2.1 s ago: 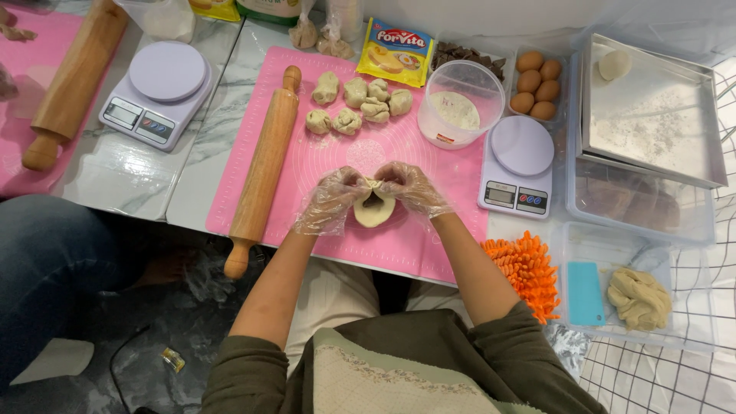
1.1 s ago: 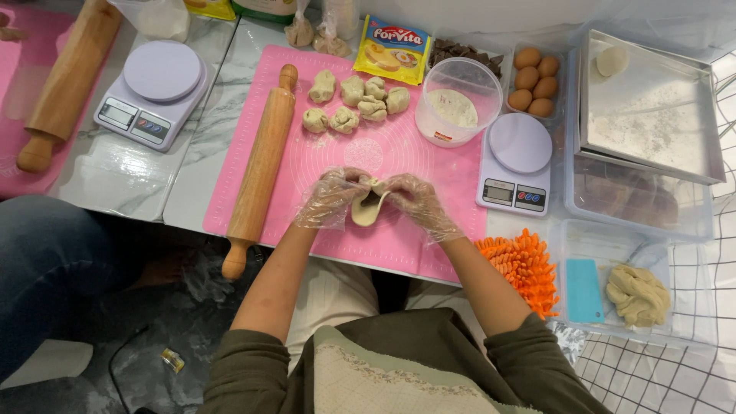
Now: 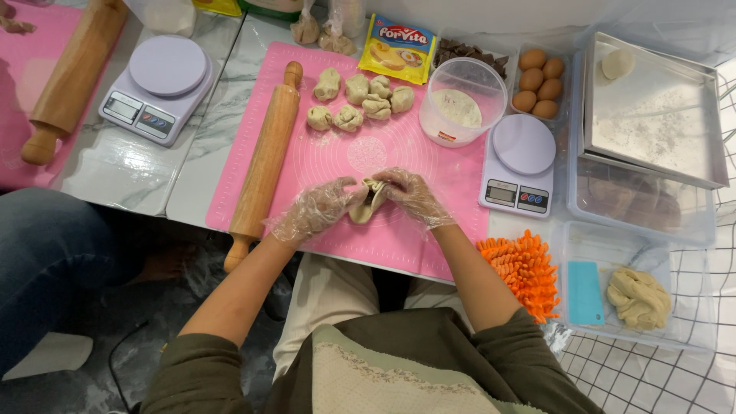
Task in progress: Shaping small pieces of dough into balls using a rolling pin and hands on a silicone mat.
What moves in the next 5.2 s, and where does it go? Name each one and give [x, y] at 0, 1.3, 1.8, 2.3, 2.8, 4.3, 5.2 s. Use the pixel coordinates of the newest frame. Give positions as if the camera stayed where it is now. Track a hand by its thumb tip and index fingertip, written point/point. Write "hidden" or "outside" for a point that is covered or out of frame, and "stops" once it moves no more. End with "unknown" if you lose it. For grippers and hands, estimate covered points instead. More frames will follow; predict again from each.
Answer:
left hand: [357, 201]/[359, 185] [370, 192]/[370, 188] [370, 188]/[366, 189] [366, 193]/[362, 190] [373, 205]/[372, 194] [377, 205]/[369, 188] [368, 204]/[363, 185]
right hand: [380, 191]/[370, 177] [384, 190]/[387, 186] [383, 197]/[375, 189] [380, 193]/[381, 187] [380, 191]/[384, 186] [383, 201]/[381, 192] [387, 200]/[386, 189]

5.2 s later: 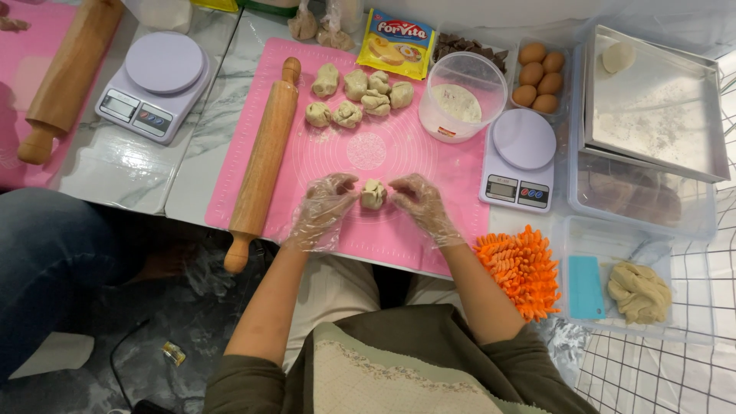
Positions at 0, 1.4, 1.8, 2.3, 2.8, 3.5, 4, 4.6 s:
small piece of pale dough: [373, 194] [401, 199] [398, 199] [401, 202] [394, 201] [398, 198] [398, 197] [399, 191]
left hand: [368, 200]/[363, 181] [407, 209]/[402, 203] [392, 205]/[387, 199] [407, 203]/[401, 197] [389, 199]/[390, 194] [387, 199]/[382, 193] [387, 200]/[384, 194] [393, 198]/[393, 187]
right hand: [387, 195]/[387, 184] [400, 209]/[403, 193] [408, 202]/[405, 192] [400, 204]/[401, 196] [402, 202]/[400, 189] [402, 196]/[403, 189] [397, 196]/[401, 194] [405, 198]/[408, 184]

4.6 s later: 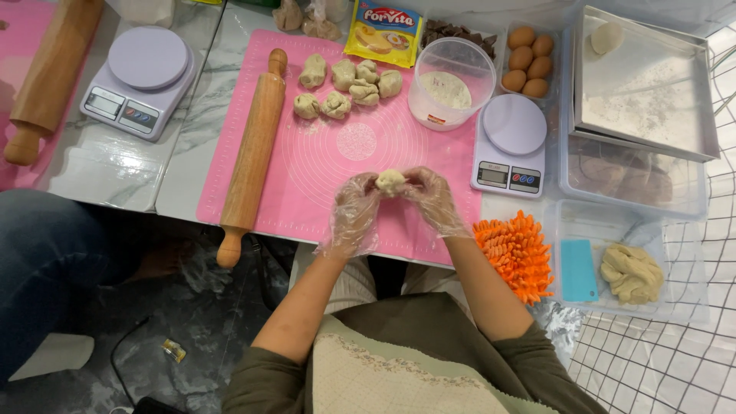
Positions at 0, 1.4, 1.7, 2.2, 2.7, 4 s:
small piece of pale dough: [390, 182] [390, 187] [394, 118] [389, 159] [382, 165] hidden
left hand: [384, 188]/[384, 177] [331, 167]/[344, 138] [313, 180]/[316, 151] [332, 170]/[325, 144] [369, 163]/[372, 138] [376, 161]/[359, 133]
right hand: [396, 188]/[398, 174] [381, 194]/[387, 165] [386, 131]/[393, 103] [399, 159]/[390, 141] stops

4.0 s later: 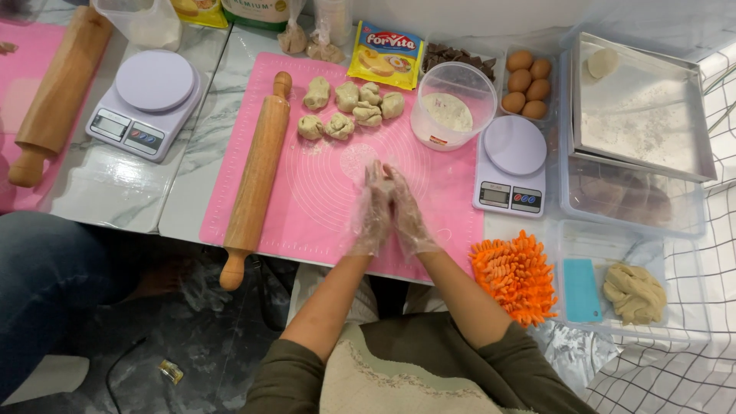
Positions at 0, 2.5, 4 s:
left hand: [380, 185]/[363, 157] [357, 178]/[357, 156] [364, 189]/[353, 180]
right hand: [402, 180]/[393, 163] [432, 162]/[419, 146] [387, 203]/[384, 184]

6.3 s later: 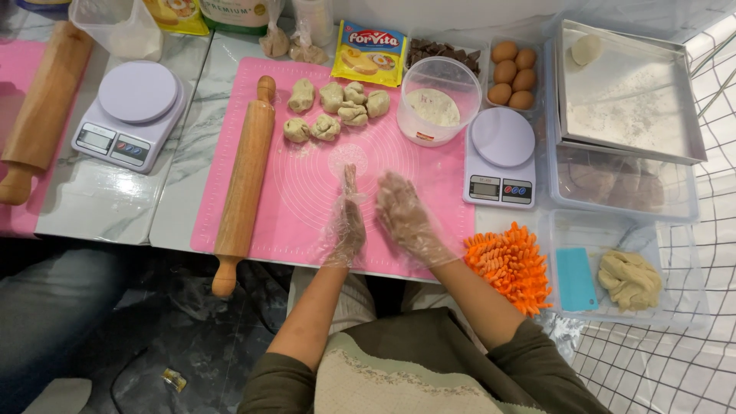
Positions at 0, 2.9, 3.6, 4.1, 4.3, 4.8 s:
left hand: [355, 191]/[348, 177] [349, 187]/[345, 168] [385, 211]/[392, 187] [364, 190]/[374, 162] [354, 191]/[365, 163] [369, 197]/[372, 177]
right hand: [373, 214]/[374, 183] [388, 182]/[384, 161] [431, 166]/[405, 151] [406, 176]/[402, 169] [389, 212]/[393, 174] [391, 188]/[394, 163]

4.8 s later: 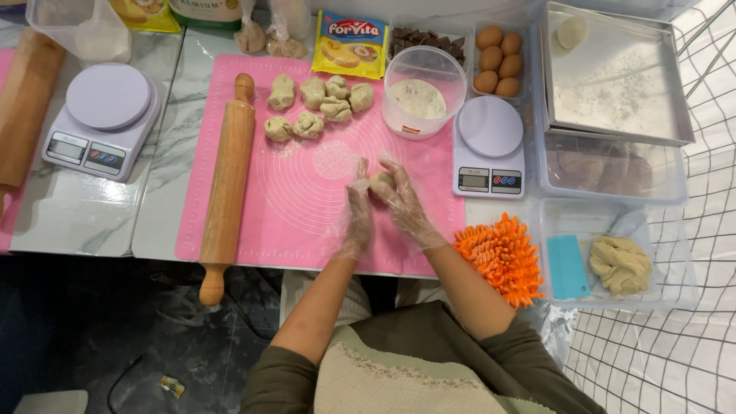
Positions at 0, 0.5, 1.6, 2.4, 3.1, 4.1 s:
left hand: [357, 192]/[359, 172] [376, 198]/[372, 184] [380, 198]/[360, 171] [354, 184]/[341, 158] [317, 199]/[313, 190] [332, 185]/[322, 164]
right hand: [377, 184]/[379, 158] [414, 171]/[408, 150] [403, 154]/[373, 149] [397, 180]/[390, 162] [359, 201]/[351, 180] [380, 181]/[363, 161]

